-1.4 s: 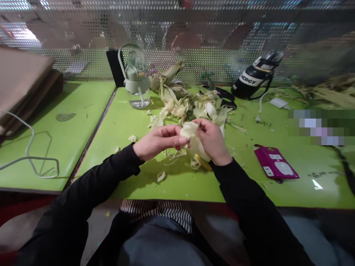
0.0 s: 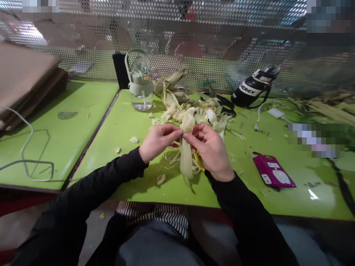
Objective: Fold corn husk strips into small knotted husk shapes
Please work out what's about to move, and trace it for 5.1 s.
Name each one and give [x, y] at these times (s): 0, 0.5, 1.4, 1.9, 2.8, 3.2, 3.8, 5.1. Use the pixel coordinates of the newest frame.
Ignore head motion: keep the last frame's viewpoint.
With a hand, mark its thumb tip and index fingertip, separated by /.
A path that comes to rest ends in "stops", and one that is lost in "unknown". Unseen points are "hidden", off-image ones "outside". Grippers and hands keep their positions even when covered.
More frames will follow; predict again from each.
pale corn husk strip: [186, 146] [185, 147] [173, 125] [169, 117] [164, 112] [163, 112] [169, 121] [153, 105]
left hand: [184, 129]/[183, 134] [185, 134]/[183, 137] [175, 117]/[171, 123] [168, 108]/[165, 113] [159, 104]/[158, 109] [158, 104]/[157, 108] [175, 123]/[179, 132] [152, 106]/[157, 108]
right hand: [182, 132]/[189, 131] [179, 134]/[189, 133] [172, 143]/[180, 136] [171, 141]/[176, 142] [177, 135]/[174, 141] [180, 136]/[176, 145] [180, 132]/[180, 141] [296, 86]/[287, 93]

